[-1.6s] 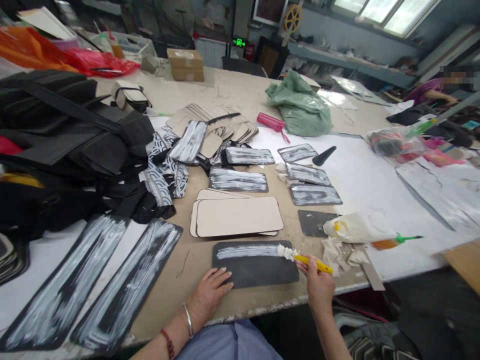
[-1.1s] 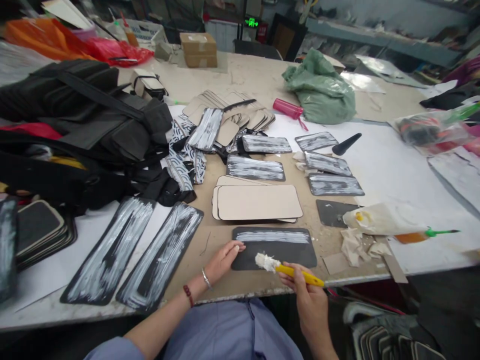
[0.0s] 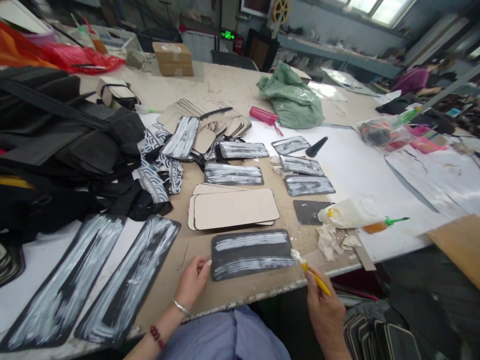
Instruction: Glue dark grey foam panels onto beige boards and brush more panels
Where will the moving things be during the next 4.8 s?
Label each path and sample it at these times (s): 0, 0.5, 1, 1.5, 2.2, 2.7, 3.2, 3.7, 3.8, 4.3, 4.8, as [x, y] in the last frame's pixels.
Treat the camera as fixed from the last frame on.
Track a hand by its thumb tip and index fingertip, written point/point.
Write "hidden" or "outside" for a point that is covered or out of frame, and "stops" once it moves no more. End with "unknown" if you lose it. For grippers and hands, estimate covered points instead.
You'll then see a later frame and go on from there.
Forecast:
yellow-handled glue brush: [311, 273] [271, 276] [226, 282] [225, 285] [307, 258] [321, 253] [320, 255] [291, 253] [291, 253] [248, 257] [238, 265]
left hand: [212, 262]/[210, 264] [216, 269]/[211, 276] [214, 269]/[212, 274] [213, 269]/[212, 274] [210, 271]/[210, 277] [211, 268]/[213, 274] [214, 266]/[211, 272] [216, 273]/[218, 263] [215, 271]/[218, 264] [216, 266]/[216, 271] [214, 264]/[216, 268]
right hand: [308, 276]/[307, 267] [260, 291]/[257, 276] [229, 294]/[224, 279] [226, 290]/[221, 279] [315, 256]/[309, 256] [325, 250]/[317, 250] [326, 255]/[318, 254] [296, 249]/[289, 250] [296, 250]/[289, 250] [256, 253]/[252, 251] [242, 262]/[238, 261]

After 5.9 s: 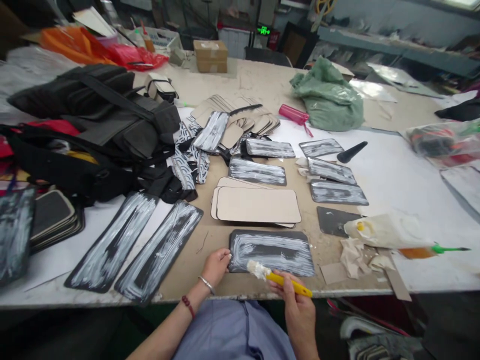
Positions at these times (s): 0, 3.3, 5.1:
yellow-handled glue brush: [279, 280] [365, 275] [398, 240]
dark grey foam panel: [271, 253] [412, 212] [412, 212]
dark grey foam panel: [258, 205] [258, 205] [268, 254]
left hand: [231, 256]/[232, 259] [232, 223]/[228, 203] [236, 268]/[243, 257]
right hand: [283, 279]/[277, 275] [372, 275]/[357, 270] [412, 240]/[393, 236]

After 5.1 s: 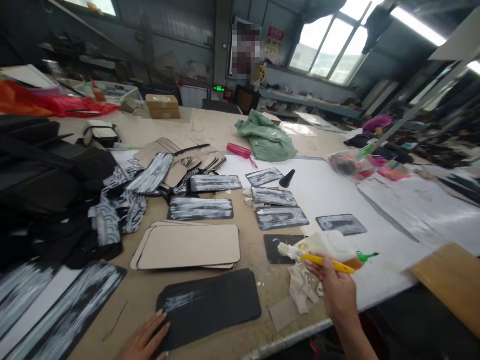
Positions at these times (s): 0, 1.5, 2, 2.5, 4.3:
yellow-handled glue brush: [315, 260] [243, 297] [206, 322] [205, 338] [270, 263]
yellow-handled glue brush: [300, 248] [300, 248] [300, 248] [300, 248] [309, 252]
right hand: [322, 259]/[313, 256] [242, 294]/[241, 295] [213, 322]/[210, 313] [209, 341]/[206, 331] [307, 253]/[305, 251]

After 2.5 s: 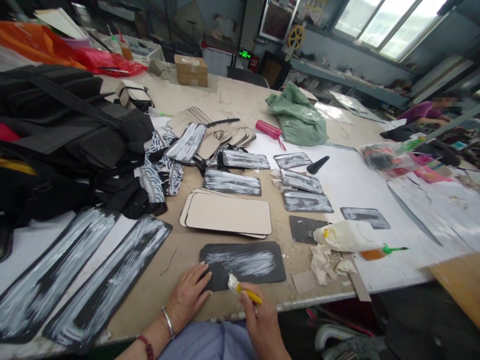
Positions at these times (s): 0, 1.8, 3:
yellow-handled glue brush: [245, 290] [294, 242] [294, 242]
yellow-handled glue brush: [326, 233] [342, 236] [350, 258]
right hand: [253, 292]/[247, 285] [336, 238]/[333, 236] [346, 270]/[345, 262]

